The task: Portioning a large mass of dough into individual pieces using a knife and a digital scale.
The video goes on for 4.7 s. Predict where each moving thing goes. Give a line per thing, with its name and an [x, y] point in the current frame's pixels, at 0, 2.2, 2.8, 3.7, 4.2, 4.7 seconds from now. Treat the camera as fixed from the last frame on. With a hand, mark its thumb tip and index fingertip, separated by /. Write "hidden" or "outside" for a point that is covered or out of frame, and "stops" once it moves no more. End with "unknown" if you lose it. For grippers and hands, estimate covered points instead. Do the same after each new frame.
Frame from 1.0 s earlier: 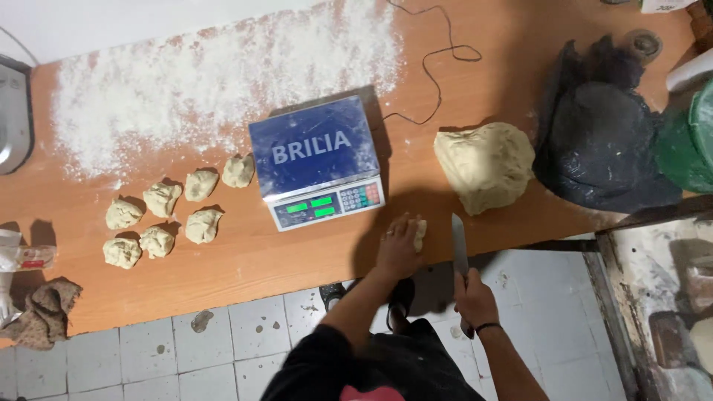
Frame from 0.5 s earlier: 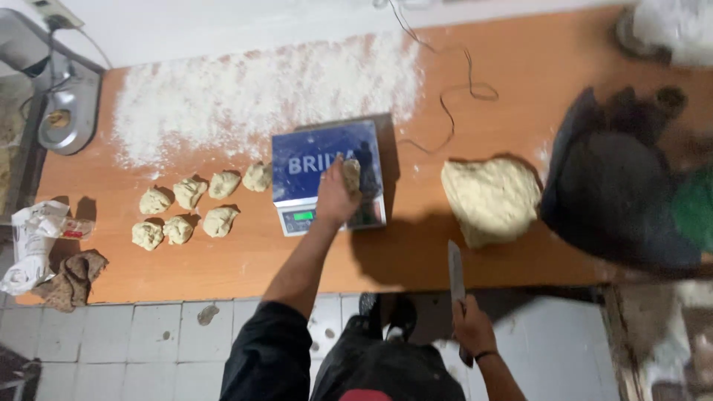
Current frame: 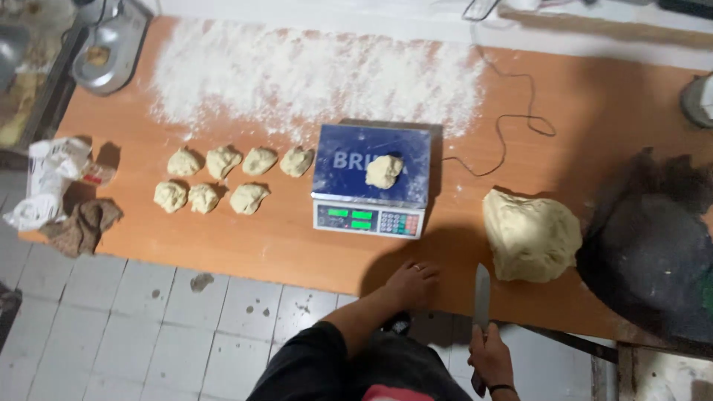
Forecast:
kitchen knife: [481, 310] [478, 266] [433, 249] [529, 205] [515, 227] [546, 253]
small dough piece: [383, 172] [278, 181] [284, 184] [293, 189] stops
left hand: [430, 289]/[439, 276] [288, 186]/[276, 175] [302, 174]/[288, 160] [501, 201]/[493, 190] [497, 201]/[490, 186] [528, 229]/[515, 201]
right hand: [476, 330]/[477, 340] [468, 300]/[465, 294] [438, 282]/[435, 272] [535, 243]/[539, 238] [512, 251]/[520, 259] [557, 282]/[564, 283]

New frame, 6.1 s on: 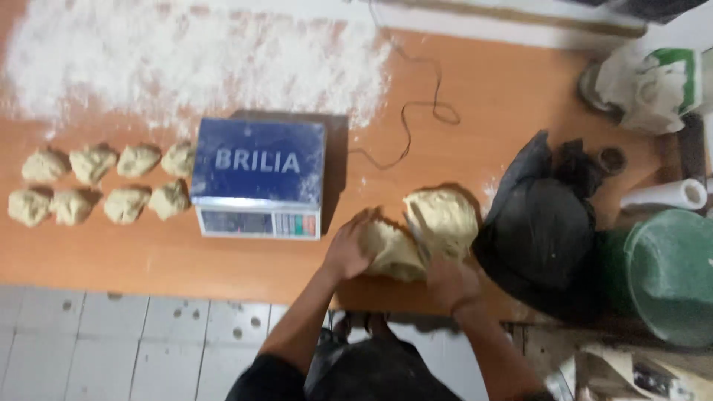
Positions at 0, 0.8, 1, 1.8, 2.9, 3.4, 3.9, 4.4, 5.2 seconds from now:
kitchen knife: [421, 239] [427, 296] [430, 300] [415, 319] [449, 329] [467, 333] [448, 319] [411, 320] [345, 303]
long dough strip: [390, 250] [386, 285] [390, 282] [356, 257] [347, 265] [348, 265] [353, 264] [358, 267] [340, 264]
left hand: [372, 256]/[370, 216] [362, 329]/[354, 279] [356, 303]/[360, 290] [356, 264]/[352, 243] [392, 263]/[385, 246] [412, 266]/[402, 254] [357, 285]/[341, 246] [315, 294]/[305, 259] [276, 293]/[280, 261]
right hand: [436, 270]/[444, 273] [427, 325]/[435, 332] [430, 328]/[437, 330] [408, 348]/[406, 355] [444, 349]/[441, 356] [459, 353]/[455, 363] [443, 345]/[442, 353] [405, 345]/[405, 352] [339, 332]/[344, 333]

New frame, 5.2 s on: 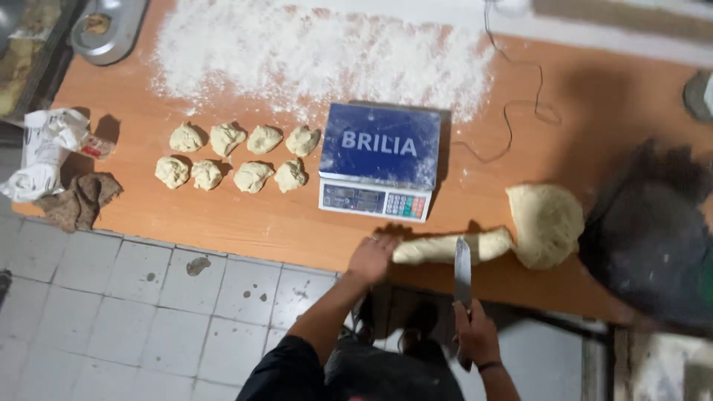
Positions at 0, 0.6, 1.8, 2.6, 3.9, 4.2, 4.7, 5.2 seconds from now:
kitchen knife: [462, 283] [407, 263] [432, 305] [452, 297] [371, 256] [355, 242] [390, 263] [445, 257]
long dough strip: [450, 248] [454, 254] [458, 254] [465, 253] [411, 238] [411, 238] [411, 238] [463, 243]
small dough piece: hidden hidden [380, 141] [379, 140] [266, 198] [230, 210] [161, 193] [156, 199]
left hand: [390, 267]/[396, 238] [392, 272]/[392, 239] [392, 178]/[396, 158] [407, 258]/[405, 247] [253, 192]/[263, 175] [219, 213]/[217, 198] [167, 193]/[147, 177] [422, 263]/[422, 232]
right hand: [458, 310]/[458, 313] [413, 288]/[417, 287] [429, 333]/[436, 338] [453, 323]/[457, 325] [369, 280]/[373, 284] [358, 270]/[367, 268] [384, 289]/[391, 291] [439, 280]/[449, 286]

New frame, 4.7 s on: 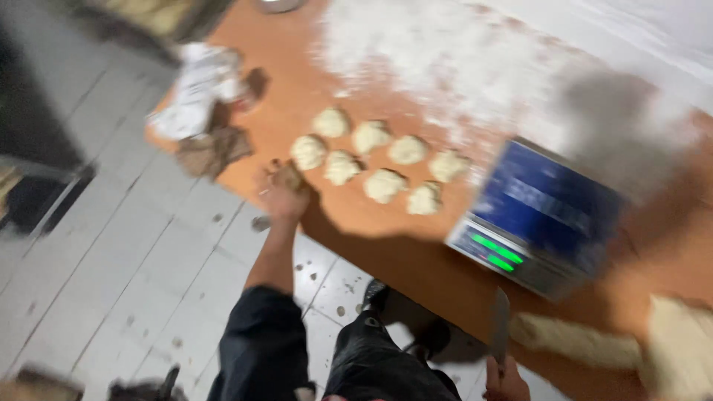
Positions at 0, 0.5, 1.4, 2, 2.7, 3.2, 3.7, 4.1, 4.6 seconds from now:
kitchen knife: [500, 332] [575, 357] outside [571, 398] [529, 336] [576, 287] [550, 237] [578, 246] [580, 356]
long dough strip: [575, 340] [615, 361] [590, 346] stops
small dough piece: hidden hidden [543, 301] [571, 216] [571, 216] [572, 221] [545, 210] [559, 217] [559, 217]
left hand: [304, 187]/[291, 165] [555, 359]/[564, 326] [567, 321]/[561, 285] [539, 308]/[538, 292] [454, 305]/[452, 295] [573, 256]/[584, 231] [538, 240]/[540, 226] [513, 275]/[506, 274] [518, 317]/[502, 303]
right hand: [489, 359]/[492, 360] [563, 381]/[569, 389] outside outside [521, 366]/[525, 368] [566, 318]/[570, 323] [565, 263]/[561, 264] [580, 286]/[586, 288] [569, 377]/[558, 376]

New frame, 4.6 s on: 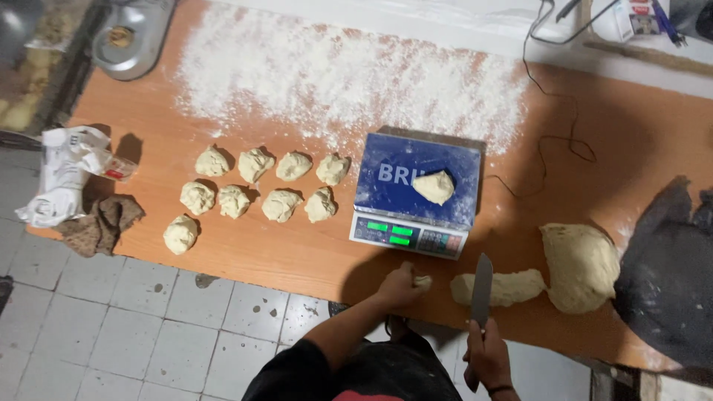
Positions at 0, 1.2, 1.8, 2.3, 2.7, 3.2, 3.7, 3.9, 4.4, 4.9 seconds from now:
kitchen knife: [480, 301] [443, 217] [456, 234] [517, 301] [491, 257] [466, 222] [408, 221] [406, 218] [512, 265] [494, 245]
small dough piece: [435, 186] [427, 191] [427, 195] stops
left hand: [425, 285]/[412, 278] [413, 205]/[408, 195] [409, 243]/[403, 235] [463, 290]/[454, 269] [420, 231]/[411, 221] [413, 210]/[409, 199] [390, 204]/[389, 208] [386, 210]/[384, 201] [457, 291]/[454, 286] [407, 214]/[394, 203]
right hand: [474, 324]/[470, 326] [451, 251]/[458, 251] [455, 269]/[462, 263] [511, 326]/[512, 332] [492, 285]/[495, 287] [459, 249]/[464, 255] [421, 245]/[424, 248] [419, 247]/[427, 247] [508, 296]/[515, 298] [494, 273]/[494, 273]

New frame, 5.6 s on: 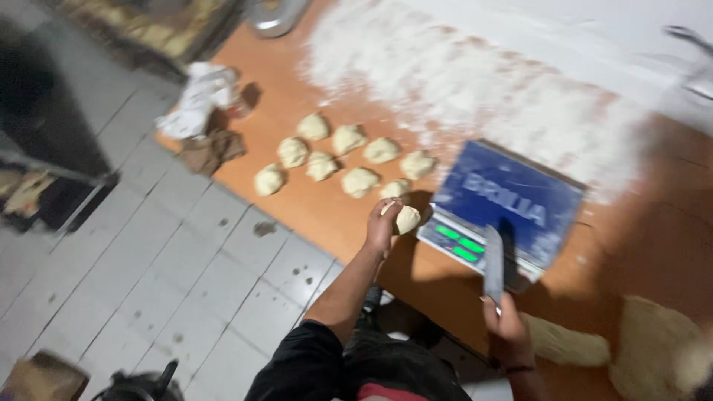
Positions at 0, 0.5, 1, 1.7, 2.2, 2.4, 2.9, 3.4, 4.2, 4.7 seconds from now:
kitchen knife: [494, 272] [470, 296] [559, 363] [547, 330] [561, 396] [544, 386] outside outside [539, 326] [491, 228]
small dough piece: [403, 217] [304, 192] stops
small dough piece: hidden hidden hidden [508, 314] [529, 253] [520, 220] [514, 221] [514, 221] [514, 220] [503, 213]
left hand: [395, 206]/[397, 201] [310, 194]/[298, 178] [455, 304]/[467, 290] [520, 344]/[526, 315] [543, 281]/[559, 235] [547, 248]/[559, 219] [549, 340]/[555, 316] [548, 340]/[554, 328] [511, 241]/[512, 224] [481, 215]/[479, 209]
right hand: [487, 306]/[489, 303] [464, 321]/[465, 330] [543, 386]/[546, 398] [544, 378]/[547, 367] outside outside outside outside [532, 357]/[545, 348] [496, 264]/[500, 265]

